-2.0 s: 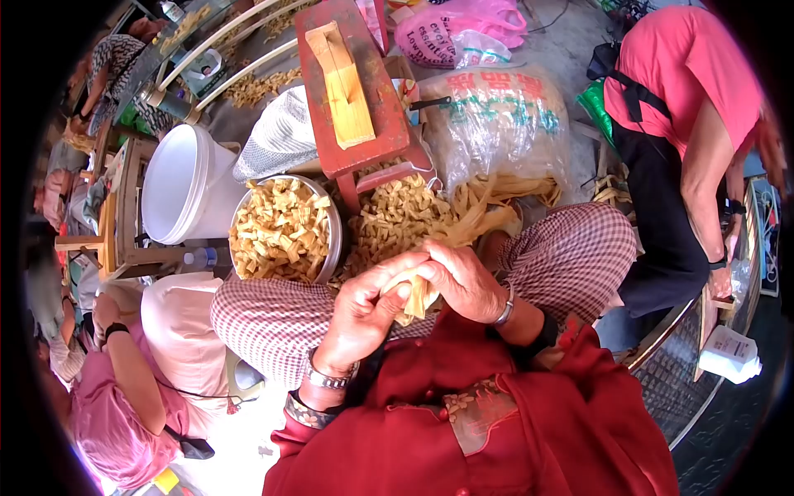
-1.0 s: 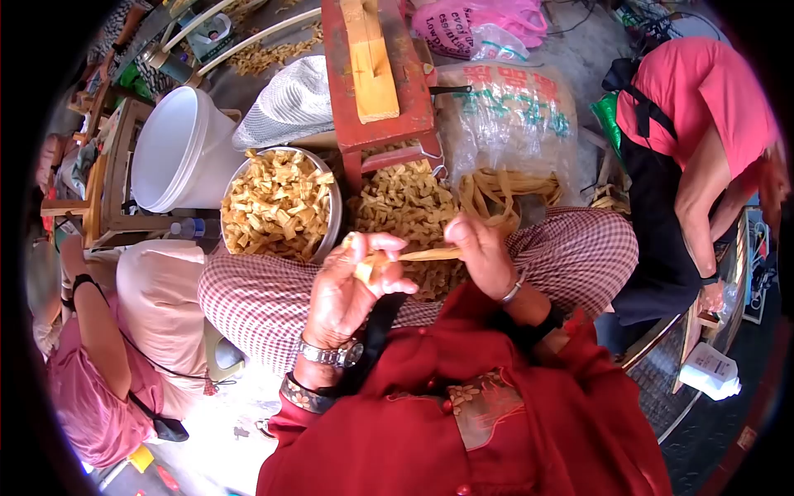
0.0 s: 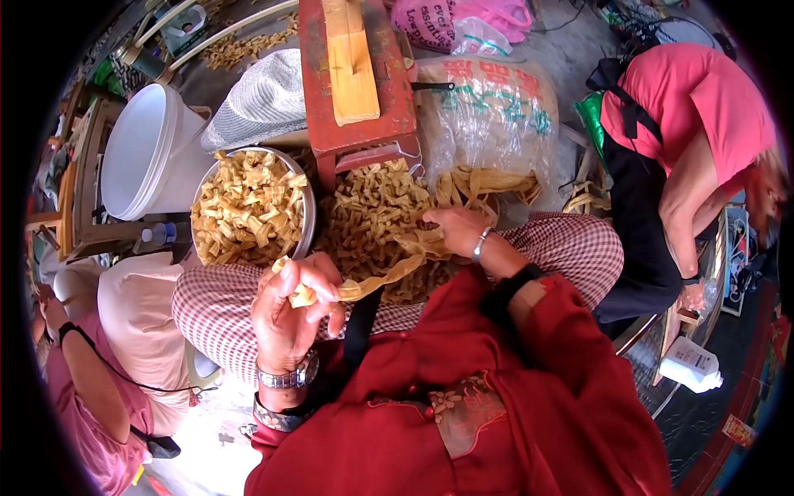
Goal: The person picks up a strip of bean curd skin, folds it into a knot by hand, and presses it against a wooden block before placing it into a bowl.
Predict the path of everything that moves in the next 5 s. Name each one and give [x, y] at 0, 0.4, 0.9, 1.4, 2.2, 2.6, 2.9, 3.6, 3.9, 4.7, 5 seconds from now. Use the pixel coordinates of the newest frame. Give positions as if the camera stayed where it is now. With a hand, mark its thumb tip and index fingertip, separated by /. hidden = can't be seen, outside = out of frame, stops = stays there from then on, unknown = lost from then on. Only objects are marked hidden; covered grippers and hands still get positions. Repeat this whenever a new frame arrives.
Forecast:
long bean curd skin strip: [397, 270] [390, 288] [373, 282] [349, 289] [381, 220] [400, 243] [403, 231] [395, 237] [376, 242] [357, 259] [374, 248]
tangled bunch of bean curd skin strips: [484, 190] [484, 190] [484, 190] [484, 190] [513, 173] [512, 172] [508, 183] [512, 194] stops
left hand: [279, 264]/[330, 292] [264, 292]/[321, 320] [218, 303]/[266, 325] [191, 298]/[216, 309] [169, 307]/[189, 322] [154, 308]/[175, 320] [153, 293]/[176, 313] [178, 277]/[200, 283] [166, 312]/[186, 316] [151, 324]/[168, 319] [166, 313]/[180, 312]
right hand: [441, 228]/[426, 217] [417, 254]/[403, 242] [418, 222]/[451, 234] [437, 275]/[434, 257] [552, 156]/[548, 154] [555, 158]/[554, 159] [566, 184]/[564, 188] [534, 226]/[538, 210] [492, 191]/[491, 181] [477, 167]/[473, 160] [475, 169]/[475, 170]

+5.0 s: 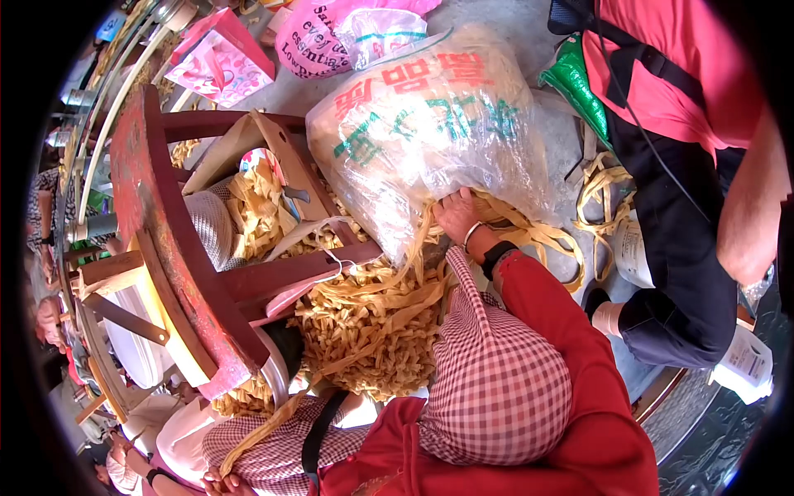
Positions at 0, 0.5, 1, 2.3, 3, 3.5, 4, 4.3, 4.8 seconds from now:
long bean curd skin strip: [347, 357] [353, 354] [366, 344] [361, 351] [350, 362] [297, 402] outside [285, 492] [211, 469]
tangled bunch of bean curd skin strips: [499, 223] [500, 253] [568, 258] [542, 252] [553, 270] stops
left hand: [204, 482]/[211, 480] [209, 481]/[216, 480] [217, 479]/[213, 478] [216, 477]/[215, 473] [219, 475]/[211, 472] [205, 468]/[216, 465] outside [269, 492]/[269, 486] [183, 463]/[191, 465]
right hand: [441, 211]/[441, 209] [500, 292]/[496, 280] [593, 255]/[598, 252] [527, 232]/[536, 218] [480, 273]/[478, 259] [455, 285]/[442, 272] outside/[272, 480] outside/[300, 486] [226, 479]/[252, 463]

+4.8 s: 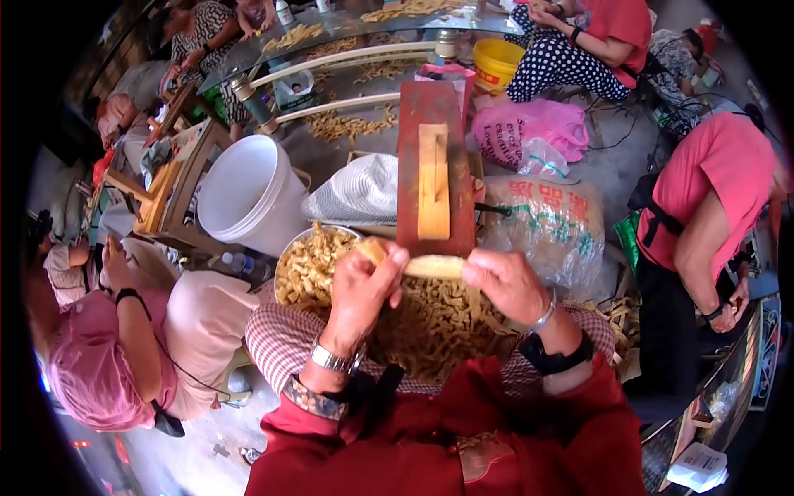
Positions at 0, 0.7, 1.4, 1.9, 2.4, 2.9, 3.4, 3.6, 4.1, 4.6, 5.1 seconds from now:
long bean curd skin strip: [437, 267] [453, 181] [441, 300] [431, 321] [439, 329] [450, 325] [448, 304] [429, 307] [430, 302] [429, 303] [443, 190]
left hand: [401, 252]/[400, 260] [419, 162]/[416, 173] [422, 294]/[436, 308] [425, 315]/[411, 308] [427, 327]/[424, 297] [437, 303]/[446, 288] [389, 287]/[426, 295] [387, 281]/[422, 293] [386, 274]/[419, 281] [421, 291]/[420, 291] [415, 172]/[416, 182]
right hand: [465, 271]/[476, 279] [468, 182]/[476, 191] [396, 390]/[400, 379] [434, 300]/[421, 305] [445, 312]/[434, 312] [449, 296]/[448, 282] [470, 282]/[468, 293] [442, 312]/[435, 310] [446, 302]/[450, 319] [432, 311]/[436, 312] [466, 195]/[475, 208]

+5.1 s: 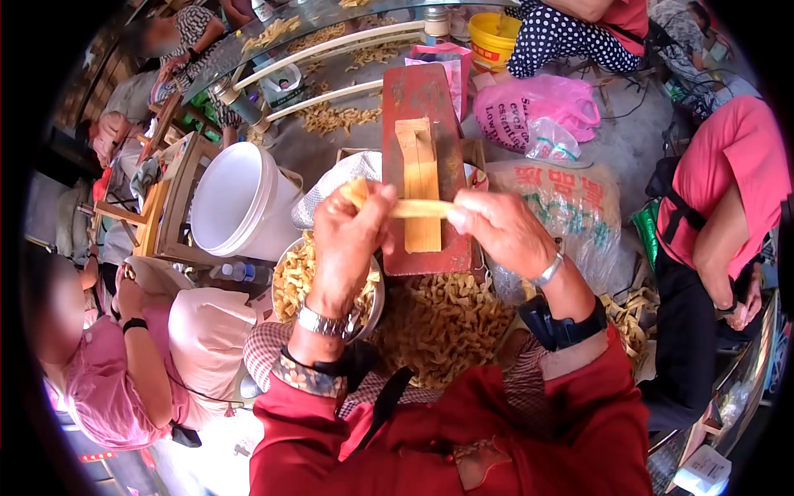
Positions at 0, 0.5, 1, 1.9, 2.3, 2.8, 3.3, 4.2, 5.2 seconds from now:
long bean curd skin strip: [424, 208] [422, 246] [457, 309] [402, 344] [410, 346] [427, 344] [429, 322] [410, 328] [445, 197]
left hand: [388, 189]/[391, 200] [391, 258]/[387, 268] [423, 319]/[437, 316] [391, 335]/[388, 319] [422, 342]/[418, 304] [397, 316]/[440, 319] [358, 312]/[396, 324] [384, 311]/[397, 313] [395, 180]/[399, 190]
right hand: [451, 214]/[466, 225] [431, 257]/[440, 257] [376, 433]/[381, 417] [406, 340]/[410, 325] [415, 324]/[410, 320] [444, 301]/[429, 298] [458, 295]/[459, 302] [426, 338]/[439, 340] [461, 205]/[471, 208]

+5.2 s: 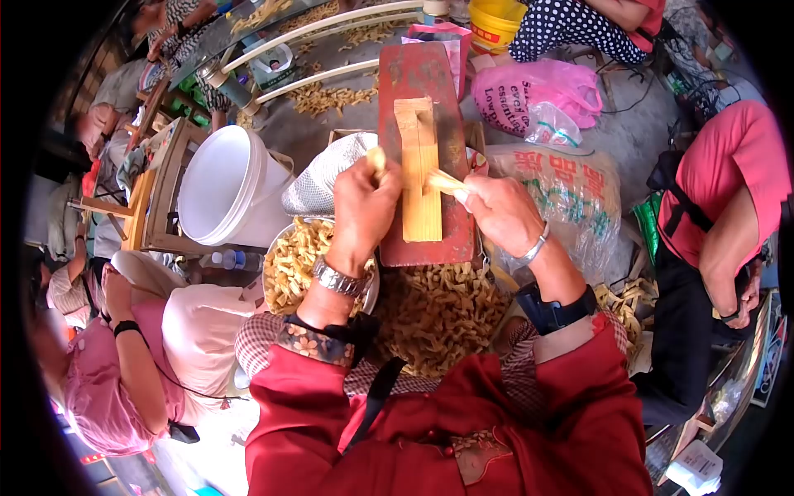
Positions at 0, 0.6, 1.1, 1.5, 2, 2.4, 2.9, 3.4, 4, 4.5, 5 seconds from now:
long bean curd skin strip: [447, 184] [440, 322] [409, 321] [419, 346] [416, 347] [416, 346] [427, 326] [410, 339] [411, 342] [408, 336] [415, 274]
left hand: [393, 165]/[397, 175] [417, 308]/[434, 315] [397, 328]/[395, 303] [401, 329]/[393, 324] [398, 356]/[402, 308] [417, 342]/[417, 297] [348, 310]/[395, 313] [399, 318]/[408, 307] [401, 325]/[406, 332] [397, 322]/[388, 314] [362, 258]/[359, 262]
right hand: [464, 193]/[474, 196] [381, 419]/[395, 407] [420, 303]/[406, 315] [411, 325]/[417, 349] [427, 327]/[420, 336] [422, 326]/[413, 322] [455, 308]/[455, 312] [422, 342]/[422, 335] [421, 348]/[435, 339] [415, 342]/[424, 343] [453, 282]/[463, 295]

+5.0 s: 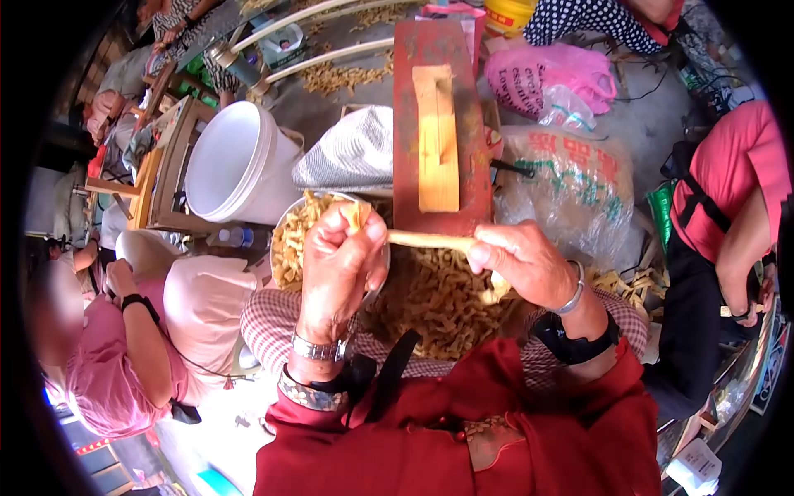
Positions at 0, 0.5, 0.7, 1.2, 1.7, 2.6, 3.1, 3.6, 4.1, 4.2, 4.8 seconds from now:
long bean curd skin strip: [432, 241] [450, 159] [444, 182] [458, 153] [483, 148] [472, 174] [475, 185] [488, 174] [459, 283] [410, 347] [418, 360]
wooden block with cutting blade: [437, 139] [437, 139] [437, 139] [437, 139] [437, 139] [440, 150] [444, 155] [453, 156] [459, 172] stops
left hand: [376, 223]/[373, 226] [417, 137]/[415, 142] [410, 163]/[406, 165] [406, 133]/[401, 139] [388, 226]/[383, 226] [434, 199]/[421, 164] [437, 207]/[424, 173] [443, 206]/[431, 171] [437, 318]/[452, 321] [436, 324]/[454, 329] [411, 362]/[416, 358]
right hand: [471, 249]/[480, 266] [483, 165]/[493, 173] [480, 194]/[489, 198] [492, 161]/[502, 166] [473, 169]/[483, 170] [472, 186]/[470, 175] [475, 203]/[474, 185] [493, 195]/[482, 185] [466, 317]/[454, 312] [419, 362]/[417, 358] [426, 347]/[420, 341]

